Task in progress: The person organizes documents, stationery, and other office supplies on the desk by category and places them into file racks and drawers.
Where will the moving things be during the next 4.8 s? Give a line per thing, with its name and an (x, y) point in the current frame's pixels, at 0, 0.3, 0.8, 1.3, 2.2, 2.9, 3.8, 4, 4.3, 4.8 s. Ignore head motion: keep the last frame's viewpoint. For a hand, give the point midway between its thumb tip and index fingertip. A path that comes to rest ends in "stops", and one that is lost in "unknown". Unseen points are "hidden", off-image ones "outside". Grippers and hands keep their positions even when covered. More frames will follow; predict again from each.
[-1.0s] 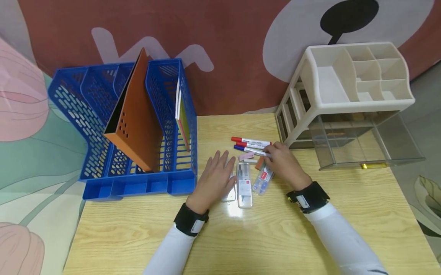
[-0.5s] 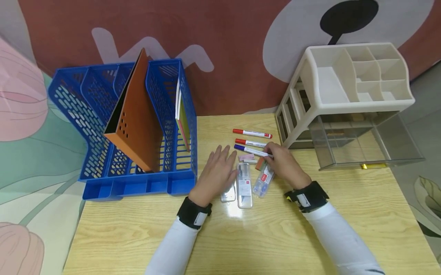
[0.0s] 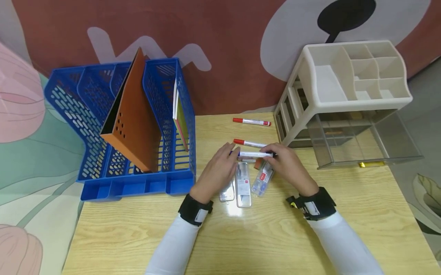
blue-capped white marker: (254, 154) (257, 156) (263, 157) (268, 162) (373, 141) (375, 130) (345, 136) (339, 135) (332, 135) (327, 137)
left hand: (241, 156) (242, 157) (250, 166) (260, 174) (241, 176) (230, 181) (229, 182) (231, 184) (231, 184) (227, 185)
right hand: (265, 155) (266, 156) (273, 150) (275, 154) (382, 132) (388, 121) (346, 127) (340, 125) (335, 128) (326, 127)

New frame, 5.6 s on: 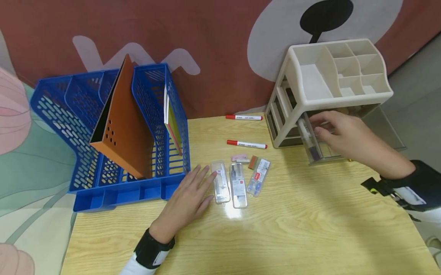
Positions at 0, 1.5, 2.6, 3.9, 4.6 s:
red-capped white marker: (247, 144) (247, 144) (249, 146) (256, 146) (263, 152)
left hand: (216, 186) (237, 157) (245, 147) (250, 152) (253, 165)
right hand: (315, 124) (264, 153) (257, 147) (263, 140) (266, 144)

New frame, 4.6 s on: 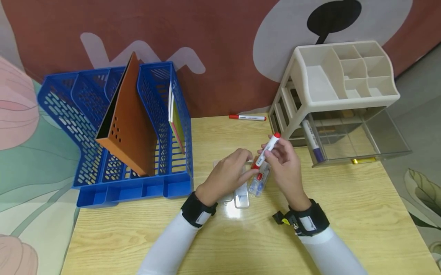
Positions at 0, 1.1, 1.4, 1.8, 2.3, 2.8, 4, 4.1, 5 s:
red-capped white marker: (266, 152) (379, 122) (366, 121) (348, 127) (335, 130) (329, 136) (323, 136) stops
left hand: (256, 166) (231, 172) (226, 172) (226, 175) (226, 177) (223, 178) (226, 147) (227, 146) (233, 134)
right hand: (269, 144) (382, 115) (366, 113) (346, 125) (334, 127) (326, 126) (303, 158) (291, 163) (261, 145)

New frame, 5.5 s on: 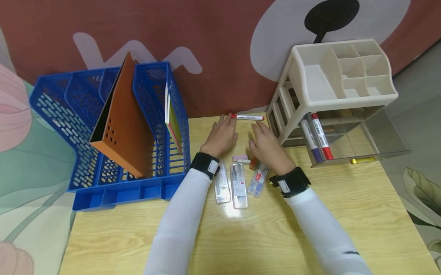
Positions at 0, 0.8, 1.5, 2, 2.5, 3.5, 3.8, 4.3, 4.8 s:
red-capped white marker: (247, 117) (247, 117) (245, 123) (244, 122) (249, 119) (249, 134) (255, 137) (282, 150) (338, 141)
left hand: (238, 125) (238, 121) (237, 125) (237, 126) (241, 130) (249, 146) (246, 149) (228, 158) (221, 174)
right hand: (254, 132) (252, 132) (253, 137) (256, 136) (256, 130) (250, 138) (256, 141) (284, 151) (336, 146)

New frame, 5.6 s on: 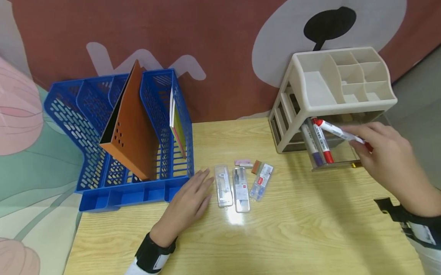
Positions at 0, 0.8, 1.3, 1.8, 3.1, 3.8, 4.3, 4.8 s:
red-capped white marker: (342, 134) (337, 137) (331, 138) (331, 138) (331, 138) (331, 138) hidden hidden
clear plastic drawer with gold handle: (351, 141) (351, 141) (351, 141) (351, 141) (355, 139) (342, 124) (339, 119) (340, 119)
left hand: (213, 188) (211, 197) (211, 197) (210, 197) (220, 203) stops
right hand: (350, 137) (341, 135) (342, 133) (379, 149) (372, 162) (356, 131) (349, 119) (344, 134)

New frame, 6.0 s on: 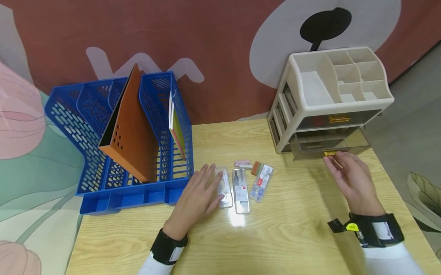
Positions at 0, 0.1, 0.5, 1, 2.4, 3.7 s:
clear plastic drawer with gold handle: (329, 144) (330, 146) hidden hidden (334, 154) (334, 154)
left hand: (223, 185) (223, 183) (222, 178) (222, 175) (226, 184) (222, 188)

